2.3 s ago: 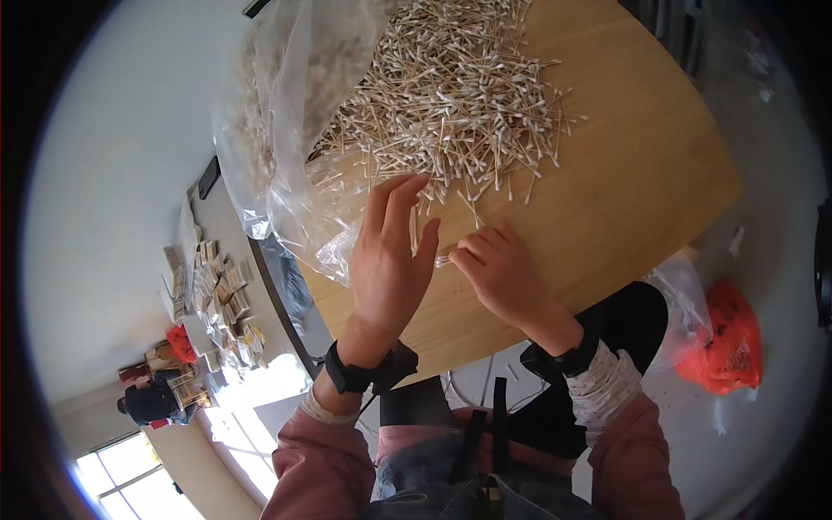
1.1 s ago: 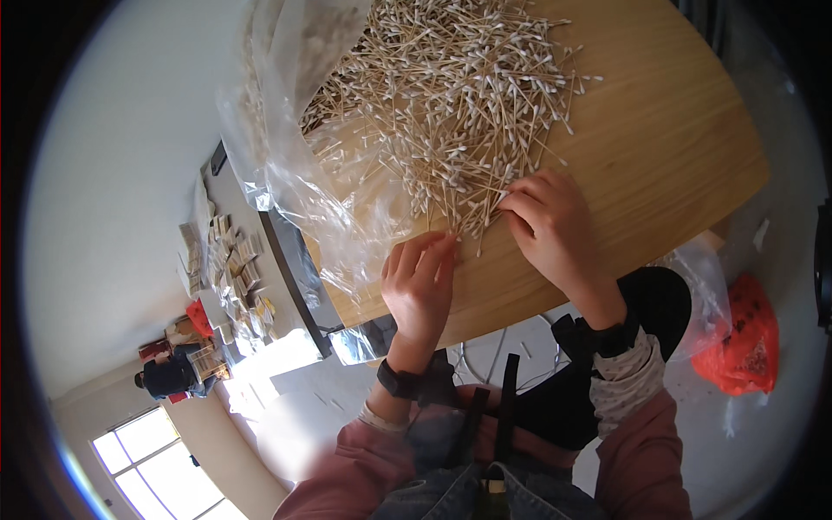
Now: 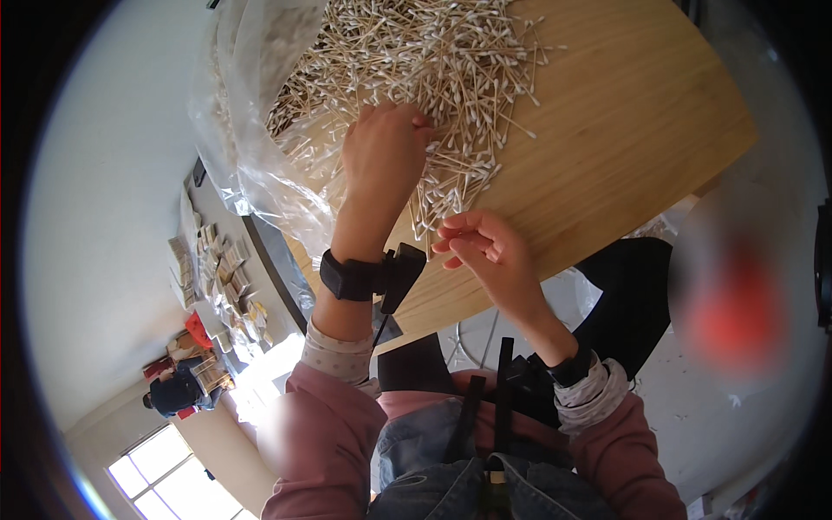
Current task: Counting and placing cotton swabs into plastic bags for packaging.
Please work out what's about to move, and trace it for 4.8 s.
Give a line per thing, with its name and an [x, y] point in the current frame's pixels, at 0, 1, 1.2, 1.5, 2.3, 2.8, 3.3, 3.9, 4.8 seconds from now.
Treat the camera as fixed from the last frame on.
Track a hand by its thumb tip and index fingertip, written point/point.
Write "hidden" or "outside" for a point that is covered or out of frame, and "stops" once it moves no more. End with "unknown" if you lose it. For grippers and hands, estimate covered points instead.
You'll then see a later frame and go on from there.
small handful of cotton swabs: hidden [436, 225] [454, 229] [486, 241] [465, 226] [465, 224] [466, 221] [453, 213] [504, 189]
left hand: [426, 131]/[421, 129] [393, 125]/[381, 127] [442, 233]/[434, 231] [426, 203]/[425, 197] [434, 118]/[428, 119] [427, 134]/[418, 128] [436, 148]/[422, 141] [422, 194]/[414, 190] [410, 191]/[397, 181]
right hand: [452, 241]/[444, 225] [438, 227]/[430, 205] [479, 213]/[435, 219] [483, 210]/[473, 254] [471, 207]/[464, 244] unknown

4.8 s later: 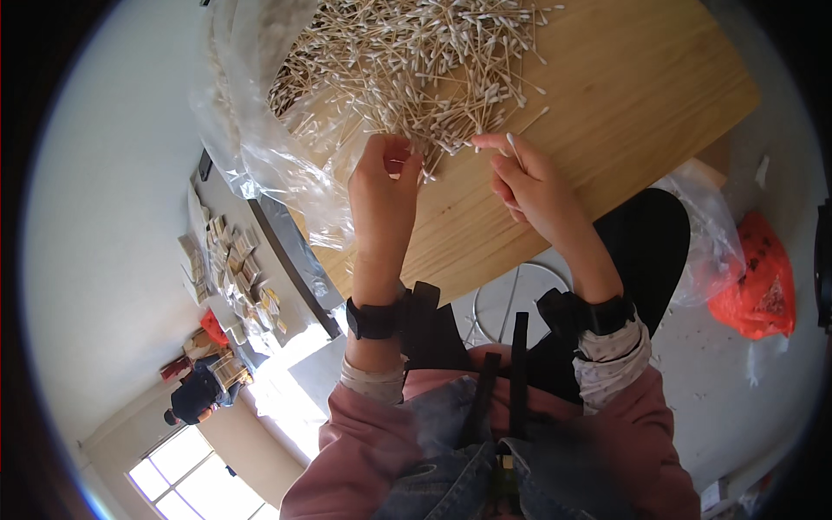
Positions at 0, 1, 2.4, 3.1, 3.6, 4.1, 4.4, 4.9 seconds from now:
small handful of cotton swabs: [515, 151] [502, 156] [496, 172] [514, 209] hidden hidden hidden hidden
bunch of wooden cotton swabs: hidden hidden hidden hidden hidden [454, 188] [453, 166] [452, 197]
left hand: [419, 158]/[405, 150] [429, 185]/[425, 184] [430, 192]/[430, 177] [488, 221]/[483, 205] [481, 193]/[458, 168] [440, 197]/[429, 179] [456, 178]/[446, 155] [443, 217]/[443, 209]
right hand: [490, 154]/[470, 156] [479, 157]/[457, 163] [487, 142]/[485, 164] [512, 158]/[495, 192] [713, 278]/[733, 255] [502, 146]/[466, 129] [499, 145]/[474, 126] [495, 101]/[472, 89]

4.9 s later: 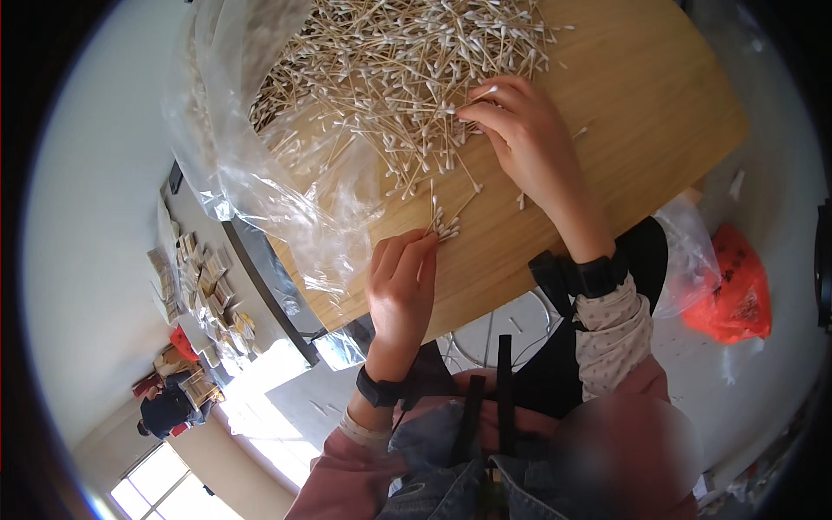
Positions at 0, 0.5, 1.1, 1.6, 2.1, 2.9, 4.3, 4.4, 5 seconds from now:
bunch of wooden cotton swabs: [441, 227] [469, 224] [467, 229] [471, 222] [456, 233] [445, 236] [434, 250] [440, 249] [456, 253]
left hand: [430, 248]/[432, 240] [454, 243]/[450, 232] [456, 252]/[460, 241] [462, 240]/[454, 207] [438, 257]/[441, 236] [433, 268]/[405, 223] [436, 269]/[427, 256] [442, 271]/[426, 251] [505, 270]/[432, 218]
right hand: [489, 129]/[466, 115] [529, 182]/[534, 152] [484, 203]/[477, 197] [500, 152]/[495, 146] [546, 150]/[543, 138] [533, 170]/[518, 160] [456, 233]/[441, 225] [463, 224]/[449, 214] [506, 187]/[500, 177]

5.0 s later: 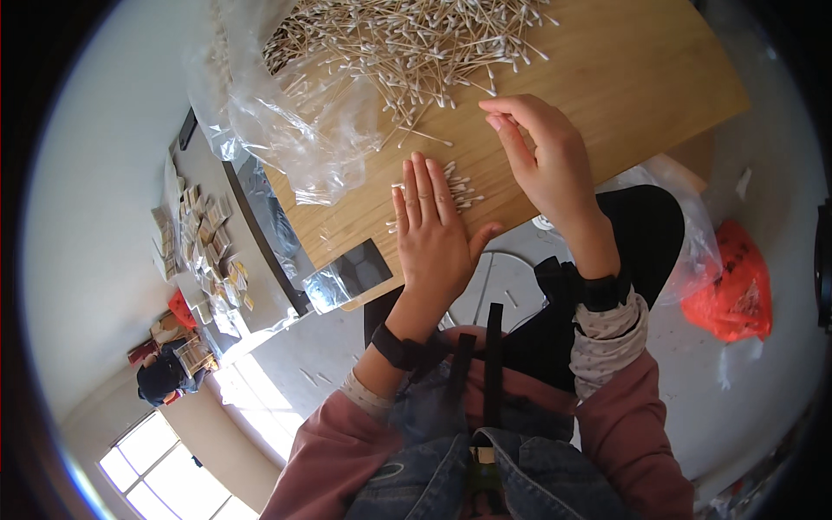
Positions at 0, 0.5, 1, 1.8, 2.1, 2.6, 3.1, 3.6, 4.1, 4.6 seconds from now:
bunch of wooden cotton swabs: [449, 191] [427, 162] [443, 165] [435, 173] [431, 177] [437, 174] [444, 172] [448, 172] [459, 166] [463, 162]
single wooden cotton swab: hidden hidden hidden hidden hidden [439, 159] [453, 136] [707, 258] hidden hidden
left hand: [498, 212]/[426, 154] [471, 195]/[400, 139] [490, 203]/[418, 142] [482, 221]/[410, 158] [451, 232]/[380, 180] [475, 207]/[408, 147] [480, 204]/[417, 148] [473, 196]/[417, 146] [497, 204]/[438, 147] [501, 202]/[441, 143]
right hand: [497, 116]/[491, 106] [475, 140]/[469, 121] [462, 153]/[468, 151] [468, 149]/[458, 137] [468, 148]/[453, 131] [461, 148]/[459, 145] [478, 127]/[483, 121] [716, 256]/[716, 253] [473, 146]/[464, 139] [478, 145]/[470, 136]

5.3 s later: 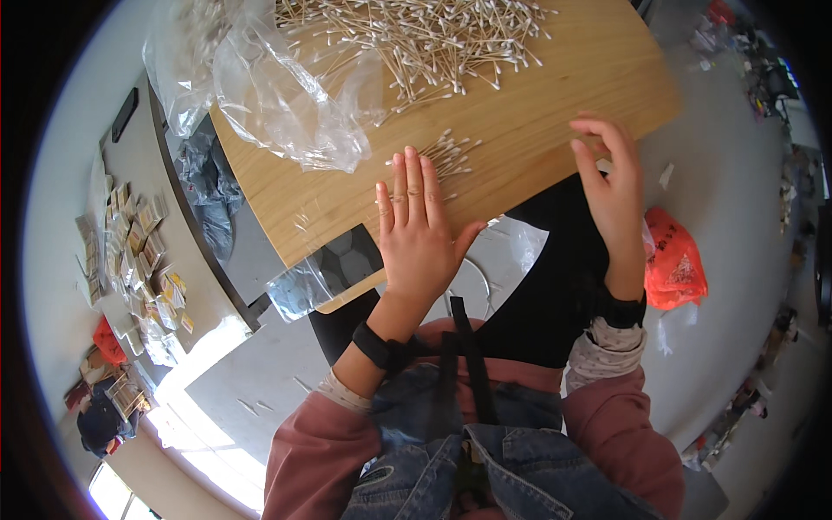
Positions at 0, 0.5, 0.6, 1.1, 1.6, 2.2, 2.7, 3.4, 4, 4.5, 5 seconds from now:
bunch of wooden cotton swabs: [443, 159] [438, 148] [436, 153] [426, 166] [435, 156] [431, 147] [437, 150] [436, 159] [444, 169] stops
left hand: [478, 217]/[421, 155] [477, 195]/[416, 127] [479, 201]/[417, 133] [416, 213]/[369, 146] [474, 207]/[410, 138] [470, 221]/[405, 132] [479, 202]/[418, 132] [436, 198]/[392, 139] [478, 224]/[424, 144] [477, 225]/[424, 144] [473, 214]/[407, 141]
right hand: [578, 146]/[580, 129] [468, 132]/[463, 113] [471, 148]/[467, 125] [479, 157]/[479, 147] [493, 148]/[497, 149] [465, 165]/[464, 162] [467, 133]/[454, 118] [474, 127]/[463, 108] [460, 130]/[450, 125] [468, 141]/[468, 140] [461, 156]/[463, 131]

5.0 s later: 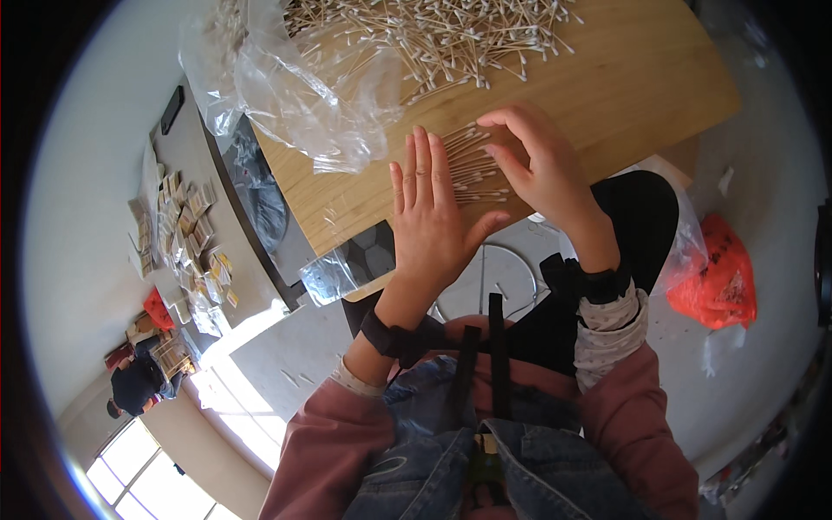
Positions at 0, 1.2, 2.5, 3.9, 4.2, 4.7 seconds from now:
left hand: [504, 213]/[433, 136] [411, 200]/[402, 192] [444, 222]/[439, 221] [463, 191]/[427, 129] [436, 169]/[401, 133] [385, 167]/[390, 129]

